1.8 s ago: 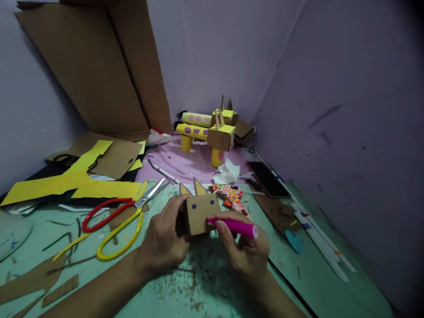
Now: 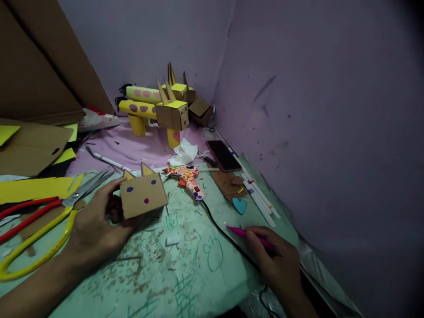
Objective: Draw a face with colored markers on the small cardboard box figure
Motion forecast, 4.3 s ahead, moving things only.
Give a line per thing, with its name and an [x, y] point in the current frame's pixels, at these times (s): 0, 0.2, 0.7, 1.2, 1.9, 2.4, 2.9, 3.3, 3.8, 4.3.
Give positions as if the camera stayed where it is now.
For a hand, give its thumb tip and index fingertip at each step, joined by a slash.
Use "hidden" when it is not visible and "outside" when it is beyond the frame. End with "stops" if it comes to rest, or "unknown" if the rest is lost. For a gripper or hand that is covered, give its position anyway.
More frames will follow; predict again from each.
small cardboard box head with ears: [143, 195] [143, 196] [143, 196] [144, 196] [147, 197] [147, 201] [147, 197] [145, 202] stops
magenta marker: [252, 238] [250, 237] [250, 242] [248, 243] [268, 232] [183, 190] [181, 194] [188, 202] [180, 204] [176, 205]
left hand: [141, 210]/[125, 179] [139, 210]/[124, 180] [140, 210]/[124, 180] [143, 210]/[125, 179] [142, 212]/[129, 181] [141, 220]/[130, 187] [145, 219]/[129, 181] [148, 216]/[130, 186] [145, 219]/[131, 187] [142, 219]/[131, 189]
right hand: [247, 231]/[241, 234] [245, 234]/[241, 233] [242, 240]/[239, 237] [248, 247]/[236, 247] [256, 233]/[256, 229] [180, 186]/[175, 193] [175, 190]/[169, 188] [171, 195]/[172, 197] [166, 198]/[163, 203] [162, 199]/[159, 205]

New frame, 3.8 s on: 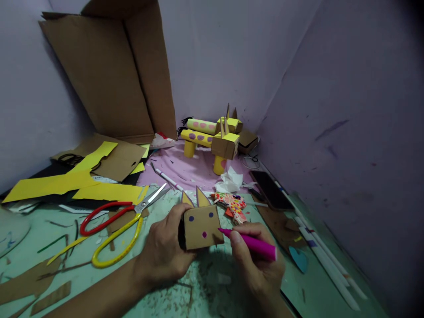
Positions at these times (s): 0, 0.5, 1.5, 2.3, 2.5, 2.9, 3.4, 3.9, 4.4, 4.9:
magenta marker: [248, 242] [243, 242] [239, 242] [239, 244] [239, 244] [239, 243] [240, 244] [239, 242] [249, 247] [228, 252]
right hand: [232, 230]/[228, 235] [227, 231]/[224, 235] [224, 232]/[220, 233] [223, 233]/[220, 234] [222, 233]/[220, 235] [224, 233]/[221, 236] [224, 234]/[221, 239] [222, 232]/[219, 235] [230, 236]/[230, 235] [218, 244]/[213, 240]

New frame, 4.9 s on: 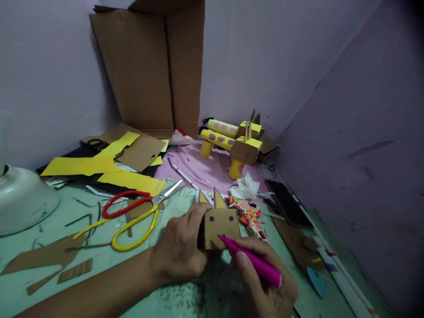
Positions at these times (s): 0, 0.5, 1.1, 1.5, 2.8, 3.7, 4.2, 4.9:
small cardboard box head with ears: [221, 229] [218, 218] [217, 218] [217, 218] [219, 224] [218, 223] [218, 223] [222, 226]
magenta marker: [250, 259] [254, 246] [249, 252] [275, 237] outside outside outside outside
left hand: [211, 242]/[213, 207] [208, 239]/[209, 214] [195, 220]/[197, 237] [197, 231]/[197, 191] [217, 239]/[208, 202] [217, 238]/[206, 203] [217, 240]/[205, 201] [218, 241]/[210, 206]
right hand: [239, 249]/[234, 244] [248, 235]/[236, 236] [239, 242]/[232, 242] [270, 225]/[260, 225] outside outside outside outside

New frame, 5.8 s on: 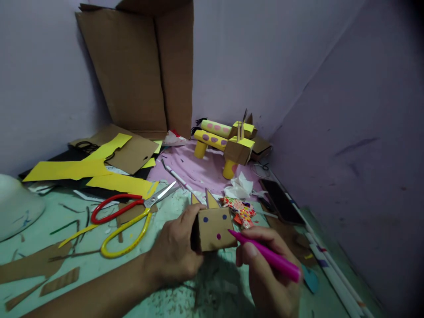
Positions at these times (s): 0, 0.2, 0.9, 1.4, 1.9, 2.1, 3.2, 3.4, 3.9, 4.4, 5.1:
magenta marker: [265, 254] [247, 251] [241, 253] [240, 254] [238, 254] [237, 254] [265, 248] [272, 250] [261, 252] stops
right hand: [243, 239]/[243, 238] [231, 241]/[226, 241] [226, 240]/[224, 246] [224, 241]/[223, 246] [223, 241]/[222, 244] [222, 241]/[220, 247] [246, 234]/[246, 241] [257, 233]/[256, 242] [245, 237]/[242, 246] stops

